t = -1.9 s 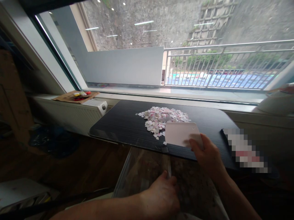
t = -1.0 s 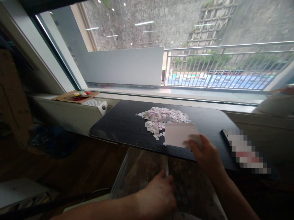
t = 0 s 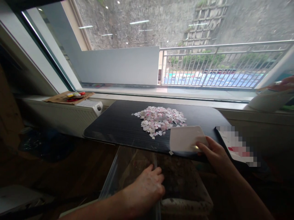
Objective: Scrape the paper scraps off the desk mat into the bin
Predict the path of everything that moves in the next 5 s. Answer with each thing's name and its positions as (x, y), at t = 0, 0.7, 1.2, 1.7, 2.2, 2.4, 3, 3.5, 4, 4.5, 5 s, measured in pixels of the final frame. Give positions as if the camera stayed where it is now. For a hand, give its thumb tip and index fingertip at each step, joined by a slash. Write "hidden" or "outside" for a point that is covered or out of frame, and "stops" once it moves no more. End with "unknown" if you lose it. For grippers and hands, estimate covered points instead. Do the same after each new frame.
white plastic scraper: (187, 139) (188, 142) (176, 129) (182, 133) (183, 134) (186, 136) (182, 136) (189, 136) (188, 136) (182, 132) (184, 130)
left hand: (159, 193)/(156, 196) (160, 192)/(156, 195) (160, 199)/(158, 199) (162, 199)/(160, 199) (162, 199)/(159, 200) (163, 198)/(159, 199) (162, 196)/(159, 198) (162, 196)/(159, 198) (163, 197)/(159, 199) (160, 201)/(158, 200) (161, 201)/(159, 201)
right hand: (195, 141)/(194, 140) (198, 143)/(196, 141) (183, 132)/(183, 131) (188, 136)/(188, 135) (193, 137)/(192, 136) (194, 139)/(192, 137) (190, 137)/(189, 136) (197, 138)/(195, 136) (197, 137)/(195, 135) (189, 133)/(188, 132) (189, 136)/(190, 134)

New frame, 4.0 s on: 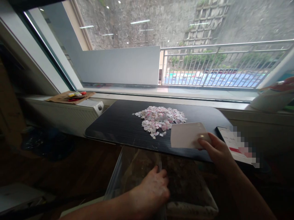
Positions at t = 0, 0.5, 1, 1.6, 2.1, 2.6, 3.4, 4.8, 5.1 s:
white plastic scraper: (189, 136) (183, 132) (185, 130) (187, 140) (188, 141) (185, 143) (184, 133) (190, 134) (191, 138)
clear plastic bin: (159, 182) (160, 181) (162, 181) (165, 181) (173, 184) (168, 183) (168, 181) (159, 182) (159, 182)
left hand: (163, 197)/(160, 199) (161, 201)/(159, 200) (161, 201)/(160, 201) (168, 204)/(165, 204) (172, 215)/(168, 215) (168, 206)/(166, 205) (167, 207)/(164, 207) (162, 198)/(159, 199) (161, 198)/(158, 199)
right hand: (198, 138)/(196, 136) (189, 133)/(189, 132) (190, 136)/(191, 134) (192, 145)/(194, 143) (195, 147)/(196, 145) (192, 150)/(193, 147) (190, 138)/(191, 137) (199, 140)/(198, 138) (201, 141)/(200, 138)

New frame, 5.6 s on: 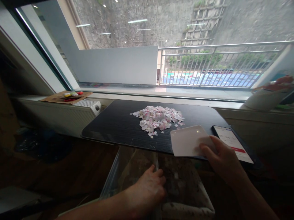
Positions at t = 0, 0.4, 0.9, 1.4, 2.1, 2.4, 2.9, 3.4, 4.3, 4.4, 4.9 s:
white plastic scraper: (190, 141) (173, 126) (171, 126) (175, 133) (181, 133) (179, 125) (183, 131) (179, 132) (174, 137) stops
clear plastic bin: (157, 182) (161, 179) (163, 178) (163, 179) (164, 179) (159, 178) (158, 179) (158, 180) (164, 179) stops
left hand: (160, 196)/(157, 197) (165, 200)/(161, 200) (165, 200)/(162, 199) (163, 202)/(160, 202) (163, 203)/(161, 202) (161, 200)/(158, 200) (161, 199)/(157, 199) (161, 198)/(157, 198) (164, 200)/(163, 200) stops
right hand: (202, 143)/(199, 142) (179, 130)/(179, 128) (177, 131)/(177, 129) (182, 136)/(181, 135) (189, 137)/(190, 137) (186, 129)/(187, 129) (191, 134)/(192, 134) (186, 135)/(186, 134) (182, 140)/(182, 139) stops

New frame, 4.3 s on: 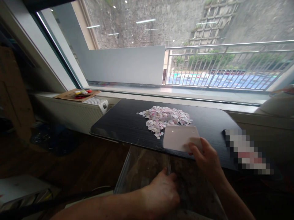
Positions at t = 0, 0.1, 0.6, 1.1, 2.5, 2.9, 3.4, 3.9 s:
white plastic scraper: (181, 139) (183, 140) (183, 140) (183, 142) (195, 142) (195, 139) (184, 130) (191, 133)
clear plastic bin: (169, 182) (169, 181) (169, 182) (170, 182) (159, 181) (160, 180) (163, 179) (162, 180)
left hand: (169, 204)/(168, 203) (170, 204)/(169, 202) (169, 203)/(168, 202) (171, 202)/(170, 202) (163, 192)/(159, 196) (163, 192)/(160, 195) (165, 196)/(161, 198) (165, 195)/(162, 198)
right hand: (190, 142)/(190, 142) (191, 144)/(191, 144) (190, 143)/(189, 142) (193, 146)/(193, 145) (203, 144)/(200, 141) (203, 141)/(202, 140) (188, 132)/(188, 131) (198, 137)/(197, 135)

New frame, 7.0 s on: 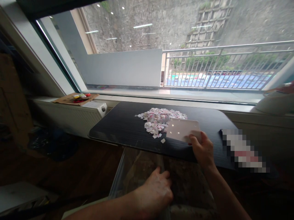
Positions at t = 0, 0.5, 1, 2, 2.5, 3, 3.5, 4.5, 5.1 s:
white plastic scraper: (183, 131) (182, 130) (182, 132) (181, 132) (180, 133) (181, 136) (194, 141) (189, 142) (174, 127)
right hand: (189, 134)/(189, 133) (188, 134)/(189, 133) (189, 136)/(189, 135) (189, 136)/(188, 134) (188, 136)/(188, 135) (191, 140)/(190, 139) (203, 145)/(202, 144) (198, 146)/(196, 145) (182, 130)/(182, 129)

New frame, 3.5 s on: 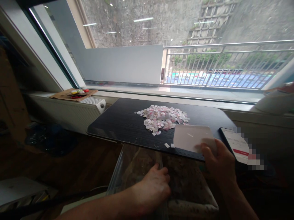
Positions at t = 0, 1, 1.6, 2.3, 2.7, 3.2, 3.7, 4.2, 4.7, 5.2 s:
white plastic scraper: (193, 139) (188, 140) (174, 124) (188, 138) (192, 138) (184, 130) (181, 128) (189, 134) (190, 140) (176, 127)
right hand: (202, 143)/(201, 142) (197, 144)/(195, 142) (182, 128)/(181, 127) (197, 140)/(197, 139) (202, 140)/(200, 139) (191, 134)/(190, 133) (189, 133)/(189, 132) (198, 137)/(196, 135) (199, 140)/(197, 138) (183, 131)/(184, 130)

